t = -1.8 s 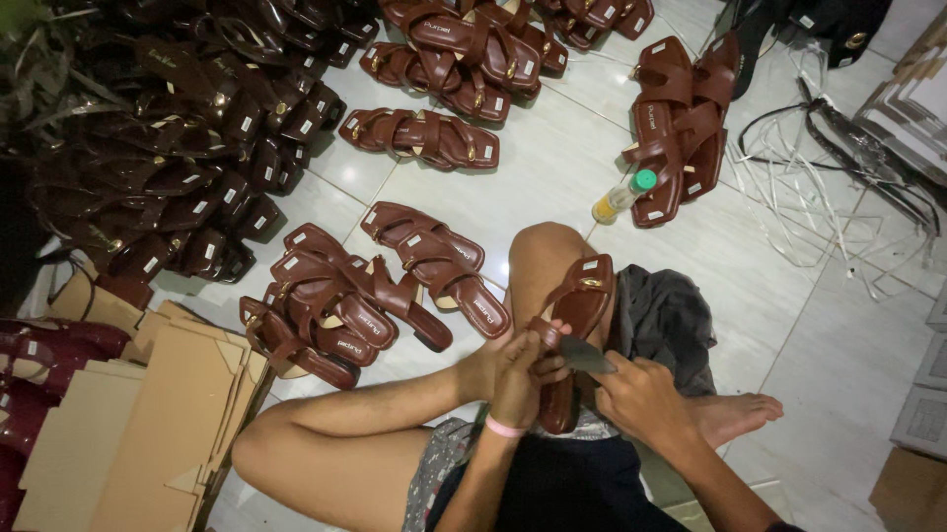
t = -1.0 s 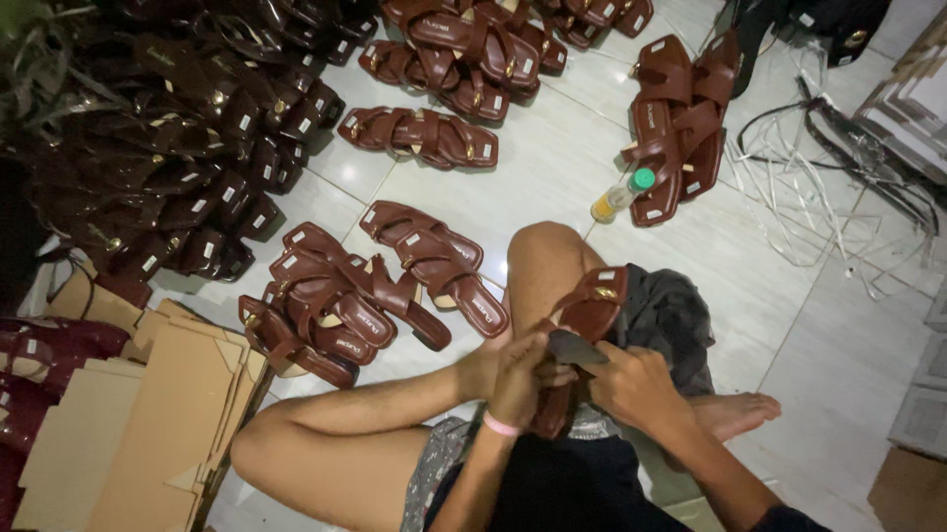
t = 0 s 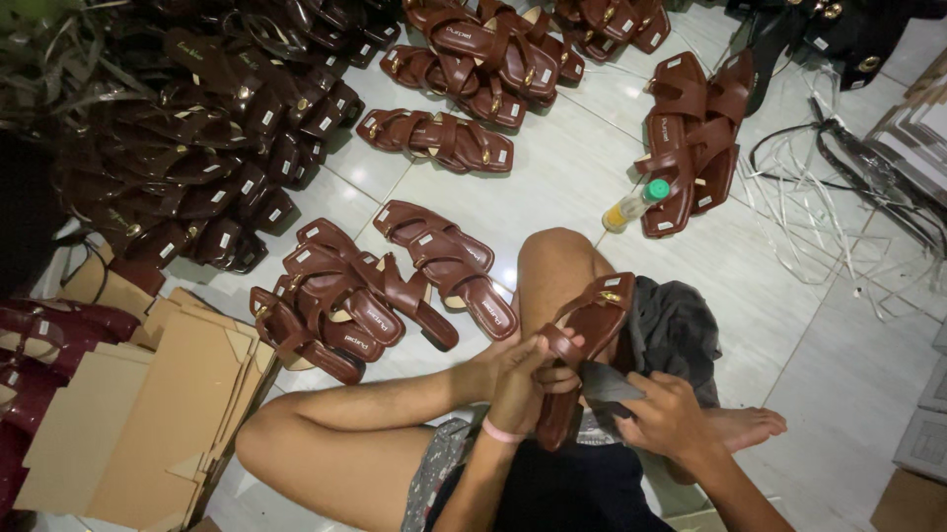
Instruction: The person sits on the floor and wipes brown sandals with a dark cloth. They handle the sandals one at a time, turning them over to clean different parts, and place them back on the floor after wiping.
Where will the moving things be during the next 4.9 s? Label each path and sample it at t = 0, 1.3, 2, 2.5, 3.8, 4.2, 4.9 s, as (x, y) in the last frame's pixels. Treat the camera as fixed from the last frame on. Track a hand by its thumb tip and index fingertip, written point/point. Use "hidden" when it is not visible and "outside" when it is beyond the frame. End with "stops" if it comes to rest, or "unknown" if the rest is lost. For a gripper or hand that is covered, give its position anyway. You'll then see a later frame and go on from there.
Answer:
brown sandal with gold ornament: (583, 349) (578, 314) (553, 363) (536, 354) (532, 308) (500, 316) (330, 313)
small dark gray cloth: (608, 384) (612, 362) (583, 395) (554, 381) (574, 335) (572, 328) (536, 258)
left hand: (541, 341)/(565, 335) (527, 319)/(552, 305) (535, 381)/(526, 325) (472, 344)/(508, 316) (524, 353)/(517, 340) (469, 353)/(467, 344) (352, 340)/(325, 343)
right hand: (621, 413)/(623, 396) (605, 378)/(611, 367) (591, 417)/(584, 403) (557, 408)/(566, 390) (585, 358)/(581, 346) (571, 340)/(574, 330) (525, 258)/(534, 246)

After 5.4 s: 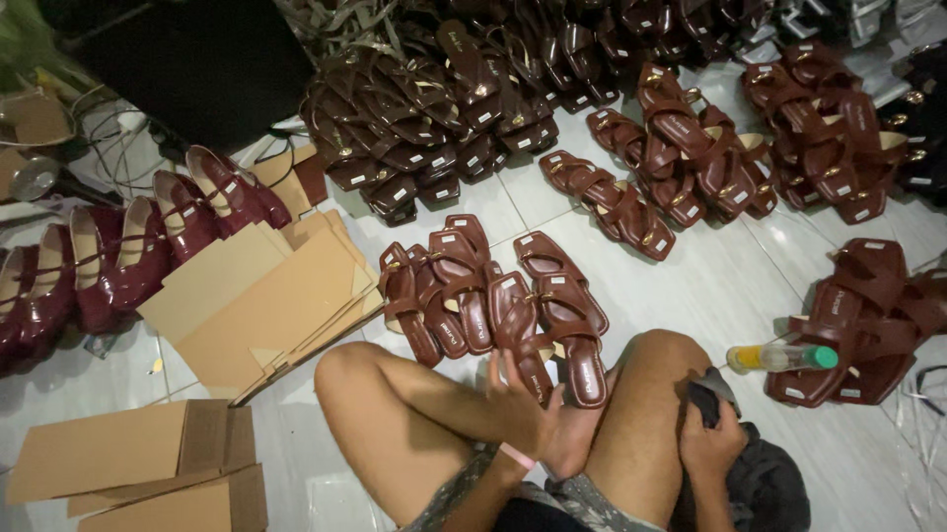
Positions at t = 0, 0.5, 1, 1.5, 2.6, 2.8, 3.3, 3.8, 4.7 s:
brown sandal with gold ornament: (621, 216) (621, 216) (669, 190) (556, 281) (649, 288) (671, 326) (665, 400) stops
brown sandal with gold ornament: (577, 180) (577, 180) (627, 154) (627, 351) (671, 279) (592, 339) stops
small dark gray cloth: (709, 398) (943, 383) (941, 277) outside outside outside (864, 471) (833, 461) (779, 443)
small clear bottle with green cap: (781, 358) (781, 358) (834, 305) (917, 286) outside outside outside stops
left hand: (563, 386)/(507, 351) (746, 176)/(666, 168) (770, 105)/(736, 102) (671, 268)/(645, 233) (706, 237)/(770, 239) (720, 276)/(795, 289) (734, 371)/(763, 384) (739, 350)/(788, 368) (718, 354)/(779, 379)
right hand: (692, 394)/(708, 385) (910, 367)/(934, 382) (902, 254)/(935, 253) outside outside outside (856, 486)/(861, 461) (809, 498)/(794, 450) (791, 487)/(780, 427)

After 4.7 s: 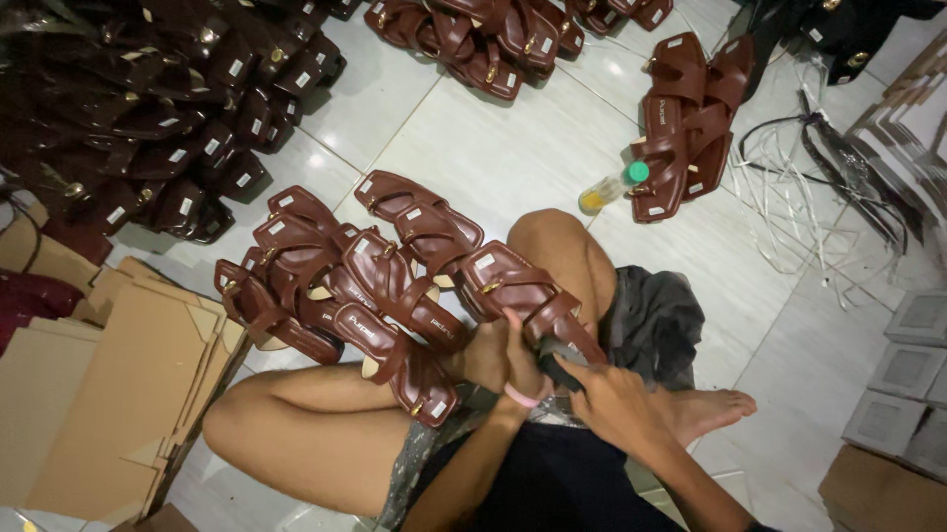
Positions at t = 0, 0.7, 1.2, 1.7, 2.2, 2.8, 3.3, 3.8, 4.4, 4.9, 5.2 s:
brown sandal with gold ornament: (530, 306) (531, 309) (555, 332) (556, 344) (557, 343) (559, 340) (546, 341) (541, 351) (513, 303) (518, 282) (520, 280)
small dark gray cloth: (559, 362) (560, 366) (582, 369) (581, 378) (558, 346) (573, 366) (563, 372) (595, 370) (557, 299) (536, 314) (540, 312)
left hand: (504, 312)/(553, 306) (505, 314)/(557, 310) (540, 337)/(547, 309) (548, 356)/(549, 328) (558, 362)/(559, 332) (558, 343)/(549, 314) (527, 339)/(520, 311) (480, 323)/(557, 330) (459, 274)/(520, 264) (454, 257)/(524, 239) (448, 256)/(514, 230)
right hand: (573, 390)/(557, 350) (574, 392)/(559, 354) (593, 381)/(583, 355) (598, 390)/(576, 360) (581, 377)/(580, 362) (585, 387)/(577, 362) (586, 406)/(564, 368) (594, 392)/(595, 377) (553, 330)/(559, 315) stops

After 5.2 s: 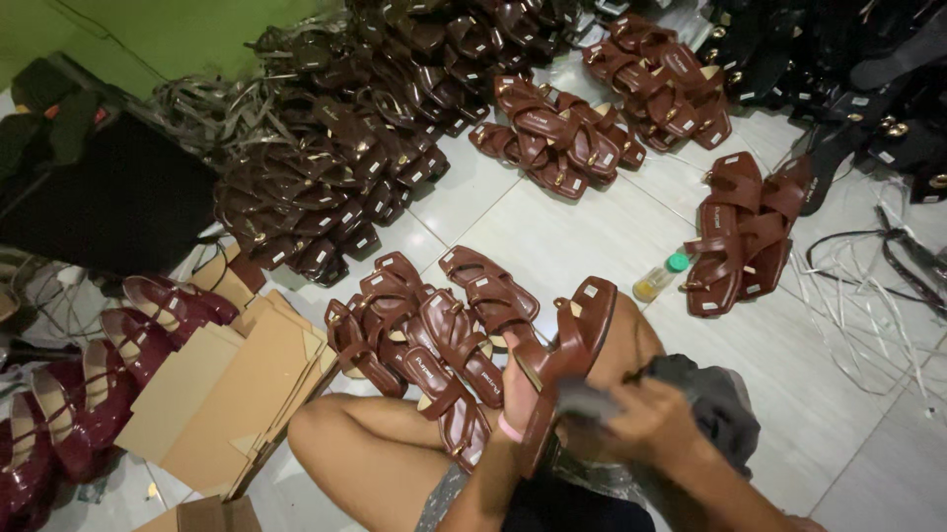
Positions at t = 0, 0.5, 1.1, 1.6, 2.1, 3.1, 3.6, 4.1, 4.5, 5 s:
brown sandal with gold ornament: (567, 365) (560, 375) (551, 390) (554, 407) (568, 382) (550, 393) (549, 384) (526, 375) stops
small dark gray cloth: (584, 400) (613, 389) (599, 414) (604, 418) (633, 423) (615, 437) (592, 450) (585, 446) (591, 445) (610, 436)
left hand: (502, 332)/(565, 316) (495, 332)/(572, 318) (488, 358)/(558, 356) (507, 396)/(545, 367) (584, 460)/(542, 354) (550, 443)/(541, 366) (541, 422)/(538, 368) (524, 406)/(530, 360) (519, 385)/(552, 370) (504, 383)/(558, 393)
right hand: (601, 417)/(600, 404) (610, 411)/(616, 400) (608, 446)/(611, 426) (606, 439)/(604, 420) (621, 442)/(626, 425) (611, 460)/(624, 439) (574, 465)/(613, 433) (571, 464)/(595, 449) (583, 444)/(592, 440) (601, 458)/(616, 446)

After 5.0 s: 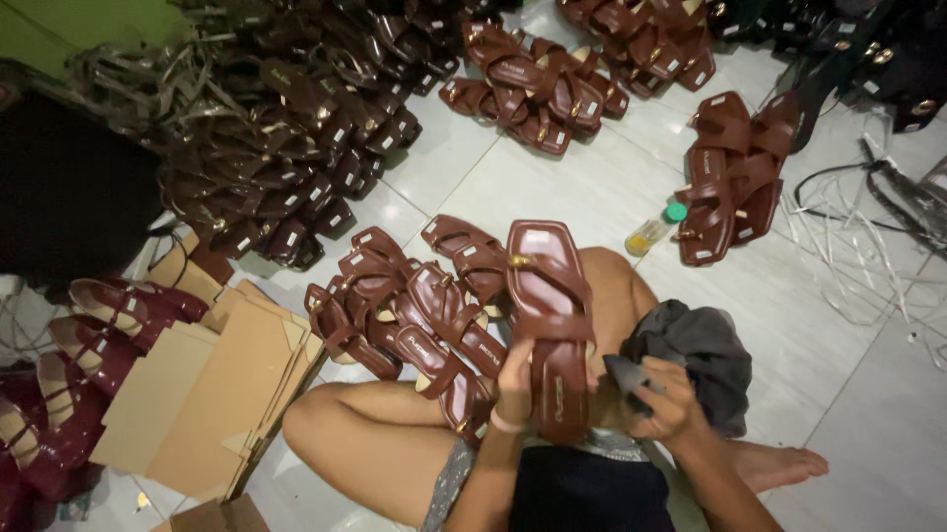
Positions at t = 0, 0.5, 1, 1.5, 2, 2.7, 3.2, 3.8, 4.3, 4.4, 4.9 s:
brown sandal with gold ornament: (552, 328) (542, 291) (547, 268) (573, 305) (575, 348) (576, 394) (572, 396) (564, 398) (574, 395) (579, 395) (598, 400)
small dark gray cloth: (629, 380) (578, 317) (603, 353) (594, 381) (596, 376) (623, 378) (625, 364) (611, 380) (625, 357) (627, 350) (623, 371)
left hand: (527, 339)/(581, 343) (522, 306)/(552, 292) (517, 276)/(559, 262) (553, 312)/(573, 293) (577, 356)/(572, 334) (577, 423)/(582, 396) (573, 422)/(575, 403) (569, 422)/(572, 401) (578, 427)/(564, 400) (579, 428)/(570, 392) (591, 433)/(569, 388)
right hand: (623, 402)/(635, 389) (592, 335)/(579, 320) (606, 377)/(613, 361) (603, 406)/(594, 387) (600, 395)/(594, 376) (634, 398)/(632, 380) (650, 394)/(625, 372) (627, 401)/(616, 384) (630, 381)/(628, 369) (630, 373)/(628, 360) (645, 393)/(639, 384)

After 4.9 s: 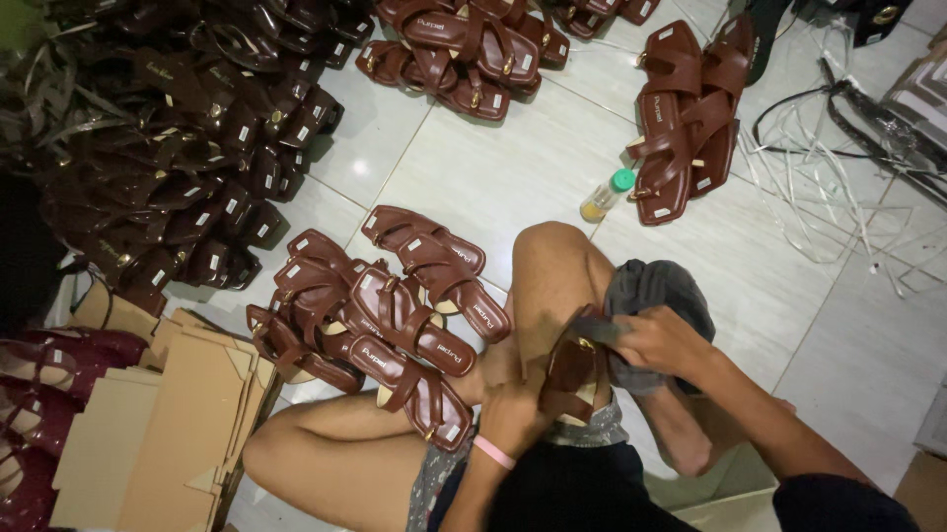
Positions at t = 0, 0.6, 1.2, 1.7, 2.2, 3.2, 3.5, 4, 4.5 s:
brown sandal with gold ornament: (570, 369) (583, 368) (514, 355) (478, 374) (512, 362) (441, 326) stops
brown sandal with gold ornament: (411, 390) (411, 390) (411, 390) (411, 390) (411, 390) (411, 390) (422, 372) (486, 334) (541, 327)
small dark gray cloth: (596, 330) (627, 355) (552, 278) (558, 257) (560, 234) (599, 205) (620, 207) (630, 182) (661, 189)
small clear bottle with green cap: (607, 195) (607, 195) (607, 195) (607, 195) (607, 195) (607, 195) (607, 195) (571, 208) (607, 201)
left hand: (568, 399)/(542, 358) (550, 399)/(547, 361) (525, 348)/(502, 348) (509, 363)/(481, 378) (525, 344)/(521, 325) (405, 341)/(400, 308) (426, 337)/(444, 326) (537, 382)/(491, 349) (559, 373)/(532, 344)
right hand: (619, 348)/(613, 341) (610, 364)/(623, 346) (537, 306)/(557, 281) (556, 275)/(558, 253) (555, 239)/(550, 228) (572, 205)/(591, 181) (606, 209)/(611, 200) (601, 182)/(630, 156) (623, 162)/(684, 139)

